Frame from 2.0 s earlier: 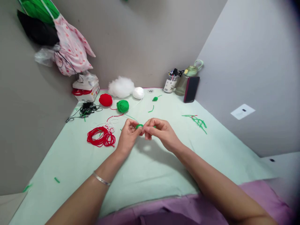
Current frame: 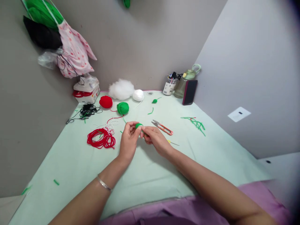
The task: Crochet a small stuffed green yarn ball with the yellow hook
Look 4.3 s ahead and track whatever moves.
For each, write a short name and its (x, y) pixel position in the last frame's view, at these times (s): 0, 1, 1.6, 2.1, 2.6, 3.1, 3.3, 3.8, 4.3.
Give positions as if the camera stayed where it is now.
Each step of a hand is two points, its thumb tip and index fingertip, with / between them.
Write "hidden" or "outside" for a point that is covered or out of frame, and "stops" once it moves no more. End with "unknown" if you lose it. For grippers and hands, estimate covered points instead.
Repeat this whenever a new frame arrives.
small green crocheted ball: (139, 126) (128, 123) (138, 128) (137, 127) (137, 127) (139, 128) (139, 130) (136, 125) (143, 129)
yellow crochet hook: (168, 141) (159, 137) (157, 145) (157, 143) (155, 142) (146, 136) (143, 139) (156, 149) (154, 131)
left hand: (142, 126)/(138, 124) (133, 121)/(132, 121) (141, 129)/(143, 126) (139, 128)/(141, 124) (140, 129)/(141, 124) (142, 129)/(143, 128) (139, 131)/(143, 130) (137, 125)/(139, 121) (142, 127)/(145, 125)
right hand: (142, 126)/(142, 137) (161, 136)/(158, 137) (141, 132)/(143, 144) (141, 132)/(146, 137) (143, 131)/(142, 138) (143, 134)/(146, 141) (142, 139)/(145, 144) (139, 138)/(140, 145) (142, 129)/(149, 131)

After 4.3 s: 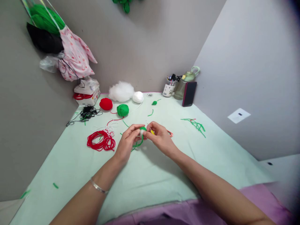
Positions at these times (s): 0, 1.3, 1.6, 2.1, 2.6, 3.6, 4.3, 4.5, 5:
small green crocheted ball: (142, 131) (141, 131) (138, 130) (138, 131) (139, 130) (130, 125) (139, 129) (141, 130) (140, 132)
yellow crochet hook: (153, 133) (152, 136) (154, 140) (155, 146) (156, 143) (155, 130) (155, 127) stops
left hand: (142, 129)/(145, 127) (145, 129)/(146, 128) (141, 129)/(142, 126) (140, 132)/(142, 128) (141, 132)/(143, 128) (134, 123)/(129, 121) (142, 129)/(141, 126) (144, 130)/(143, 127) (145, 130)/(142, 129)
right hand: (142, 131)/(149, 133) (142, 133)/(146, 137) (148, 129)/(144, 137) (143, 138)/(141, 143) (144, 133)/(143, 139) (151, 132)/(148, 133) (148, 125)/(150, 127) (141, 131)/(147, 139) (145, 134)/(144, 140)

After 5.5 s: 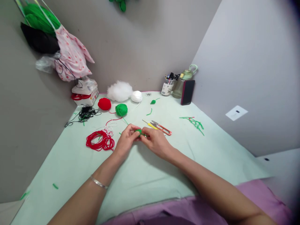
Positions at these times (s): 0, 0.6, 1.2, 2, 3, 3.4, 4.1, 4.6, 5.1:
small green crocheted ball: (139, 132) (138, 133) (143, 130) (119, 120) (128, 121) (138, 129) (137, 127) (137, 126) (141, 130)
yellow crochet hook: (153, 126) (153, 126) (153, 126) (153, 126) (153, 126) (154, 125) (153, 127) (167, 110) hidden
left hand: (142, 129)/(141, 130) (141, 129)/(142, 129) (144, 136)/(146, 128) (125, 121)/(119, 119) (131, 121)/(127, 120) (142, 126)/(140, 128) (141, 124)/(139, 126) (141, 124)/(138, 125) (145, 126)/(142, 126)
right hand: (142, 137)/(144, 140) (143, 137)/(141, 142) (146, 131)/(152, 135) (173, 123)/(167, 133) (164, 120)/(159, 120) (158, 127)/(156, 129) (153, 130)/(154, 133) (157, 117)/(155, 116) (162, 114)/(158, 118)

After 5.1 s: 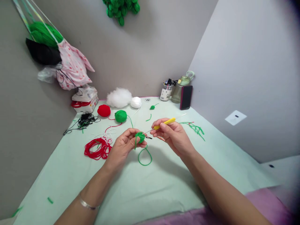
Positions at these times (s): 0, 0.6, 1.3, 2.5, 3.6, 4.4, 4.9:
small green crocheted ball: (140, 138) (140, 138) (140, 138) (146, 142) (145, 141) stops
left hand: (143, 135)/(141, 134) (143, 135)/(142, 135) (143, 136)/(141, 134) (149, 140)/(149, 138) (148, 140)/(147, 138) (148, 139)/(147, 138) (147, 139)/(145, 136)

